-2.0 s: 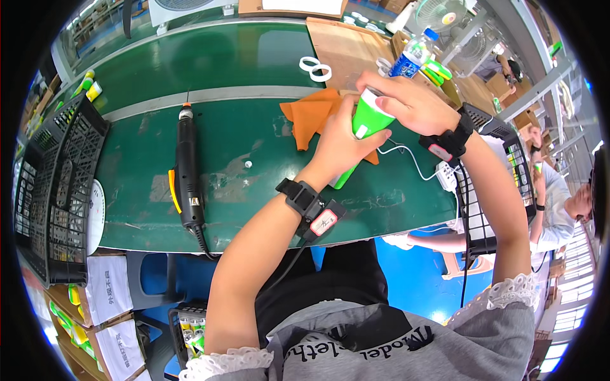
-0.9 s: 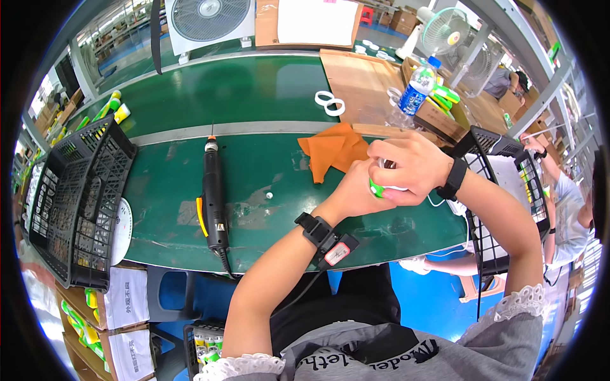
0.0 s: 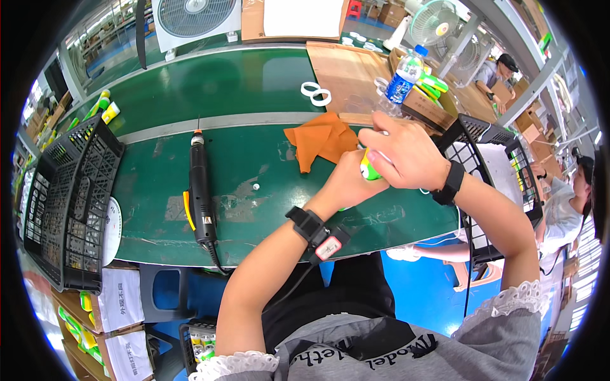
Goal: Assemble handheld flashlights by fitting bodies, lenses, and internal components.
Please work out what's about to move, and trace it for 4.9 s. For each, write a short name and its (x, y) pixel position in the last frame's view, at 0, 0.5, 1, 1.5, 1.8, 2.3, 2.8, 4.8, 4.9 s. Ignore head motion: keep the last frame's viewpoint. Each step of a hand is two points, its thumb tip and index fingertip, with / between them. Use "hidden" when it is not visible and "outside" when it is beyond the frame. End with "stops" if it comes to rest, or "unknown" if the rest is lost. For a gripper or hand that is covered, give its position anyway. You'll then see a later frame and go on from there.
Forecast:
green and yellow flashlight: (370, 170) (345, 160) (323, 151) (323, 155) (340, 163) (350, 167) (362, 173) (355, 164) (347, 164)
left hand: (390, 181)/(385, 166) (362, 143)/(361, 142) (313, 125)/(329, 135) (299, 122)/(336, 128) (335, 139)/(345, 145) (370, 178)/(364, 147) (374, 187)/(376, 158) (378, 168)/(371, 141) (370, 159)/(360, 140)
right hand: (373, 156)/(373, 147) (382, 93)/(363, 103) (325, 162)/(340, 145) (327, 162)/(338, 126) (342, 144)/(350, 113) (349, 156)/(359, 143) (369, 180)/(364, 151) (382, 107)/(362, 117) (372, 101)/(350, 114)

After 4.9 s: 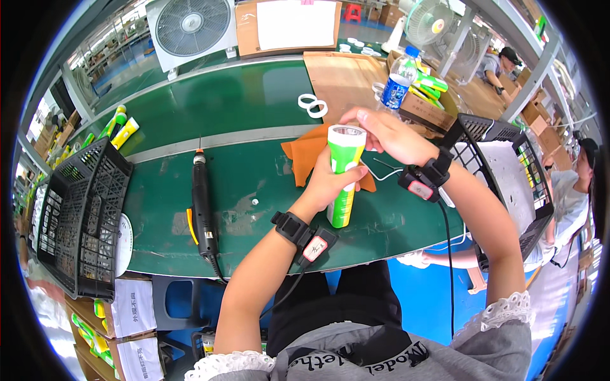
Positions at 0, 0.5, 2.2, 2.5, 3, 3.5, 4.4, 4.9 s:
green and yellow flashlight: (343, 175) (342, 162) (342, 171) (340, 162) (330, 169) (331, 171) (353, 176) (333, 154)
left hand: (365, 170)/(356, 150) (319, 136)/(350, 144) (326, 159)/(338, 147) (340, 149)/(343, 145) (329, 148)/(336, 151) (324, 146)/(336, 153) (360, 186)/(354, 156) (350, 167)/(337, 143)
right hand: (359, 112)/(342, 126) (335, 138)/(336, 126) (321, 184)/(333, 143) (344, 139)/(338, 125) (331, 174)/(336, 135) (329, 178)/(335, 137) (341, 182)/(342, 143) (339, 189)/(338, 140)

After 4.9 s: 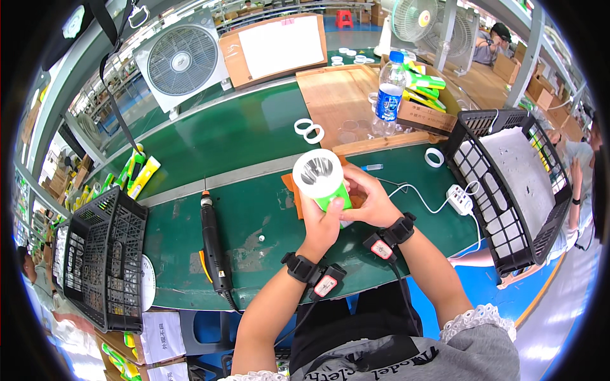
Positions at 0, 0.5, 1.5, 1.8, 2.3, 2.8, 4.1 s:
green and yellow flashlight: (326, 187) (320, 198) (326, 208) (330, 199) (333, 201) (510, 162) hidden
left hand: (342, 198)/(328, 174) (293, 172)/(331, 170) (293, 175)/(332, 173) (291, 170)/(319, 158) (303, 171)/(316, 163) (332, 177)/(335, 178) (362, 194)/(361, 187)
right hand: (337, 220)/(330, 171) (339, 226)/(325, 173) (337, 209)/(327, 166) (332, 209)/(333, 155) (328, 211)/(332, 167) (502, 157)/(505, 145) (198, 184)/(191, 177)

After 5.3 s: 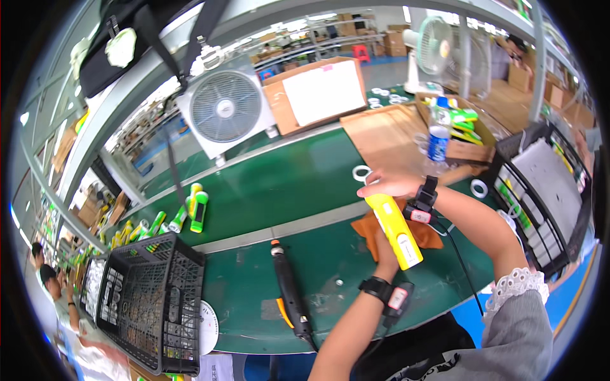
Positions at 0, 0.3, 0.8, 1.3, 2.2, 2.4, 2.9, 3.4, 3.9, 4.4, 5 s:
green and yellow flashlight: (394, 229) (406, 235) (400, 236) (394, 234) (397, 232) (400, 231) (412, 228) (411, 229) (411, 229) (399, 224) (387, 227)
white charging cable: (468, 223) (468, 223) (468, 223) (468, 223) (468, 223) (469, 222) (473, 224) (472, 224) (472, 226) (483, 225) (467, 224)
left hand: (386, 223)/(400, 224) (394, 215)/(404, 215) (389, 218)/(396, 220) (379, 209)/(387, 209) (391, 217)/(390, 212) (393, 217)/(391, 214) (418, 229)/(387, 202) (421, 233)/(396, 205) (420, 232)/(398, 204) (408, 219)/(383, 199) (367, 217)/(390, 214)
right hand: (357, 194)/(367, 192) (391, 206)/(394, 195) (408, 257)/(405, 246) (415, 268)/(417, 270) (423, 211)/(429, 209) (423, 227)/(424, 219) (423, 214)/(416, 207) (426, 215)/(418, 208) (426, 214)/(418, 209) (444, 205)/(436, 202) (414, 255)/(399, 245)

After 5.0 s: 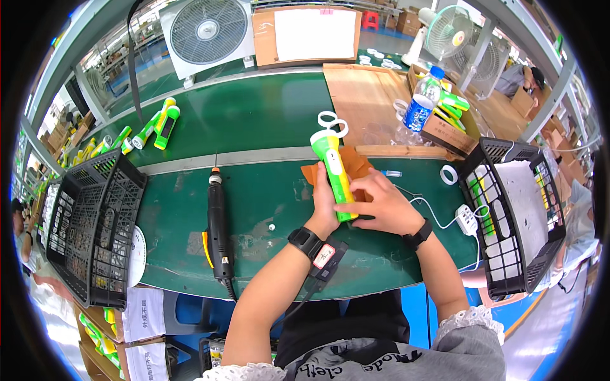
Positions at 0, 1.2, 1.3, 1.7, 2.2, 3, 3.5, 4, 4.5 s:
green and yellow flashlight: (335, 175) (380, 207) (384, 212) (377, 196) (524, 136) hidden hidden hidden hidden
green and yellow flashlight: (167, 127) (167, 127) (167, 127) (167, 127) (167, 127) (167, 127) (167, 127) (198, 110) (336, 187)
left hand: (319, 163)/(345, 166) (363, 193)/(366, 172) (358, 195)/(363, 173) (359, 186)/(362, 167) (349, 174)/(360, 168) (387, 185)/(381, 192) (347, 201)/(352, 190) (337, 180)/(342, 173) (345, 164)/(357, 161)
right hand: (361, 218)/(346, 201) (368, 195)/(370, 172) (372, 188)/(375, 167) (369, 191)/(379, 170) (512, 159)/(522, 155) (494, 124)/(495, 116) (184, 148)/(172, 150) (221, 112)/(220, 96) (361, 228)/(354, 209)

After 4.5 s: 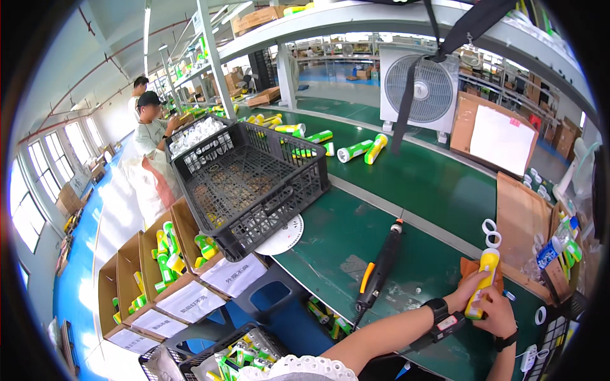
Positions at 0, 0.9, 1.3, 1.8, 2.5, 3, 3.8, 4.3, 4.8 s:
green and yellow flashlight: (482, 284) (483, 289) (485, 283) (482, 293) (482, 291) (479, 293) (491, 297) (486, 300) (494, 291)
left hand: (489, 269)/(496, 272) (483, 272)/(482, 278) (488, 260)/(486, 268) (483, 268)/(484, 279) (485, 273)/(482, 280) (484, 272)/(484, 282) (488, 300)/(494, 287) (492, 292)/(489, 288) (488, 307)/(492, 268)
right hand: (471, 324)/(477, 307) (457, 339)/(469, 324) (466, 331)/(481, 304) (462, 332)/(480, 309) (474, 303)/(482, 298) (502, 297)/(504, 289) (503, 288)/(506, 283) (497, 292)/(500, 286) (506, 291)/(507, 285)

